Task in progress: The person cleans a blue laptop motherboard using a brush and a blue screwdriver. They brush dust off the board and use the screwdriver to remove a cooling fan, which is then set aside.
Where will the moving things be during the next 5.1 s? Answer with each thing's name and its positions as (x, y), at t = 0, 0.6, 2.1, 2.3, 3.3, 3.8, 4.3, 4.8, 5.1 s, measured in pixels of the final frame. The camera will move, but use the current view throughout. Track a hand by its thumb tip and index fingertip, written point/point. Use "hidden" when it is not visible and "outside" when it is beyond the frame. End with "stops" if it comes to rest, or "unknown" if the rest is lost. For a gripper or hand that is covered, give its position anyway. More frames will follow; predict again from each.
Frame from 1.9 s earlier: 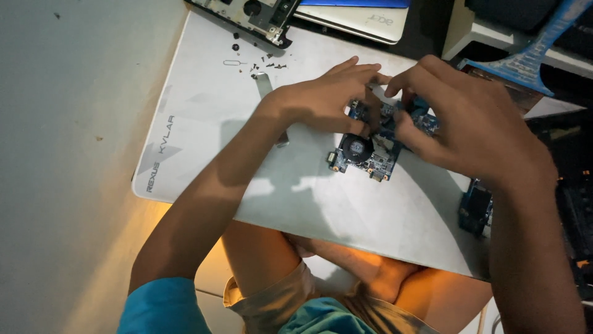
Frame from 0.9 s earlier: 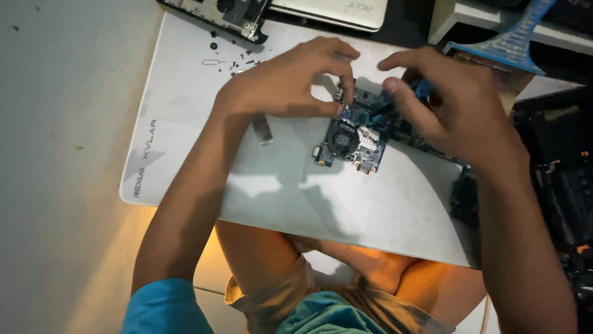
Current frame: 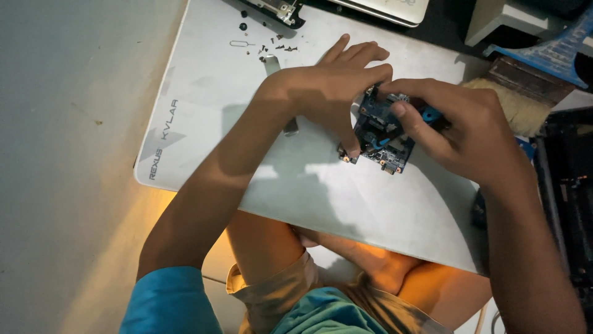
blue and black screwdriver: (406, 128) (393, 141) hidden hidden (398, 130) (493, 154) (399, 172) (390, 176) (395, 170)
left hand: (353, 159)/(373, 98) (352, 155)/(368, 104) (351, 161)/(357, 114) (349, 138)/(368, 111) (372, 130)/(370, 110) (371, 141)/(386, 110) (370, 145)/(386, 110) (368, 146)/(388, 114) (372, 146)/(388, 115)
right hand: (399, 111)/(387, 90) (379, 147)/(385, 110) (428, 134)/(415, 139) (366, 151)/(362, 134) (373, 142)/(374, 115) (495, 140)/(498, 143) (378, 164)/(379, 160) (386, 158)/(383, 161) (384, 160)/(383, 160)

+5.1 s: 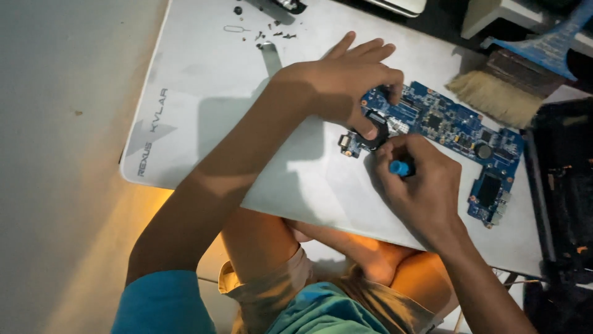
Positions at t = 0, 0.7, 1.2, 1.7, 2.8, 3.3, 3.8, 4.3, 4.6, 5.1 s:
blue and black screwdriver: (395, 163) (415, 160) (494, 78) (432, 93) (434, 92) (433, 93) (444, 103) (413, 117) stops
left hand: (370, 140)/(386, 109) (373, 138)/(387, 114) (361, 131)/(372, 115) (359, 133)/(358, 110) (359, 134)/(359, 111) (359, 135)/(365, 108) (353, 152)/(375, 122) (354, 152)/(387, 100) (352, 151)/(381, 110) (353, 151)/(377, 112)
right hand: (384, 154)/(383, 153) (399, 144)/(401, 141) (525, 55)/(489, 51) (432, 82)/(422, 86) (431, 80)/(424, 87) (433, 81)/(423, 87) (449, 94)/(431, 98) (418, 106)/(403, 109) (415, 107)/(400, 113) (410, 113)/(400, 122)

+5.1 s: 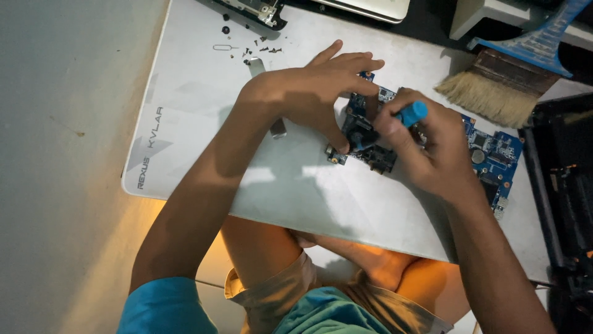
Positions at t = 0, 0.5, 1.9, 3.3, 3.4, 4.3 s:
blue and black screwdriver: (391, 126) hidden (371, 137) (454, 133) (453, 134) hidden
black cooling fan with metal bracket: (361, 136) (361, 136) (361, 136) (360, 135) (360, 133) (388, 98)
left hand: (342, 156)/(366, 116) (340, 146)/(364, 122) (348, 142)/(363, 117) (341, 162)/(367, 122) (343, 162)/(364, 124) (380, 119)/(404, 77)
right hand: (387, 119)/(380, 127) (343, 151)/(367, 138) (366, 129)/(376, 102) (486, 61)/(453, 101) (482, 59)/(448, 112) (425, 86)/(407, 93)

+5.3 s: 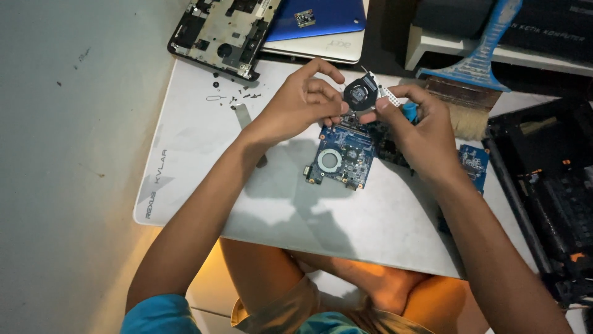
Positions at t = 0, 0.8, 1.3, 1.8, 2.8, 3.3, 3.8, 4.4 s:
blue and black screwdriver: (406, 114) (401, 121) (402, 120) (396, 123) (394, 122) (394, 126) stops
left hand: (348, 108)/(340, 86) (343, 100)/(338, 84) (348, 104)/(340, 87) (346, 89)/(332, 79) (335, 89)/(330, 78) (341, 86)/(328, 78) (343, 88)/(329, 66) (343, 88)/(331, 77)
right hand: (379, 98)/(377, 99) (380, 102)/(380, 93) (378, 103)/(382, 93) (370, 109)/(381, 105) (368, 108)/(380, 102) (366, 111)/(378, 106) (372, 107)/(385, 103) (365, 112)/(380, 105)

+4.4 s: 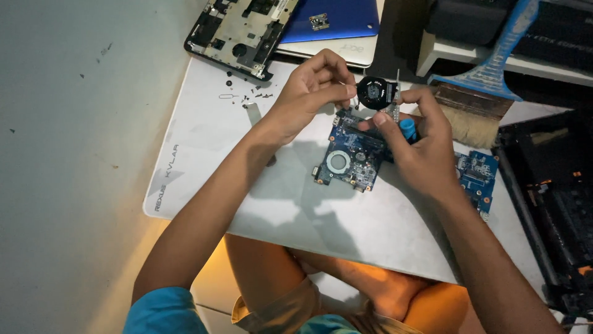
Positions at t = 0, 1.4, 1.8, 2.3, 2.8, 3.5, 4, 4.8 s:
blue and black screwdriver: (407, 130) (415, 124) (414, 125) (406, 126) (403, 127) (415, 124) (422, 124) (414, 127)
black cooling fan with metal bracket: (375, 93) (384, 114) (384, 111) (376, 104) (371, 95) (373, 99) (370, 107) (368, 112)
left hand: (355, 90)/(344, 79) (362, 113)/(350, 93) (364, 108)/(349, 96) (360, 98)/(354, 93) (351, 94)/(357, 73) (367, 107)/(375, 92) (352, 104)/(374, 92) (357, 121)/(373, 95)
right hand: (377, 114)/(392, 108) (388, 119)/(391, 101) (386, 113)/(391, 102) (377, 115)/(387, 107) (373, 118)/(373, 110) (387, 103)/(381, 115) (397, 113)/(394, 96) (375, 118)/(380, 97)

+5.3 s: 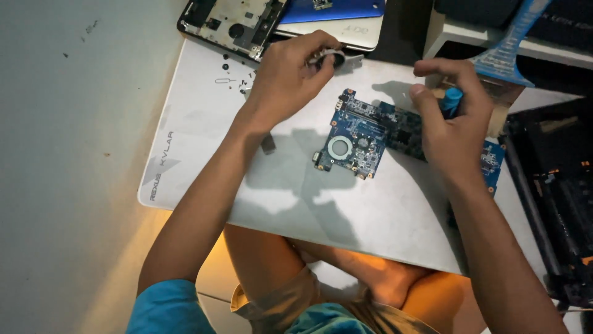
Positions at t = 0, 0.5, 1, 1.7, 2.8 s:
blue and black screwdriver: (449, 102) (458, 99) (476, 70) (379, 92) (354, 74)
black cooling fan with metal bracket: (335, 59) (345, 72) (339, 76) stops
blue laptop motherboard: (403, 136) (403, 136) (395, 139) (382, 150) (382, 150)
wide paintbrush with blue handle: (489, 77) (489, 77) (489, 77) (489, 77) (461, 74)
left hand: (332, 58)/(339, 51) (342, 97)/(349, 85) (361, 135)/(350, 126) (383, 98)/(375, 84) (350, 73)/(341, 63)
right hand: (419, 88)/(419, 69) (442, 104)/(431, 93) (458, 70)/(465, 50) (403, 105)/(393, 91) (444, 78)/(488, 61)

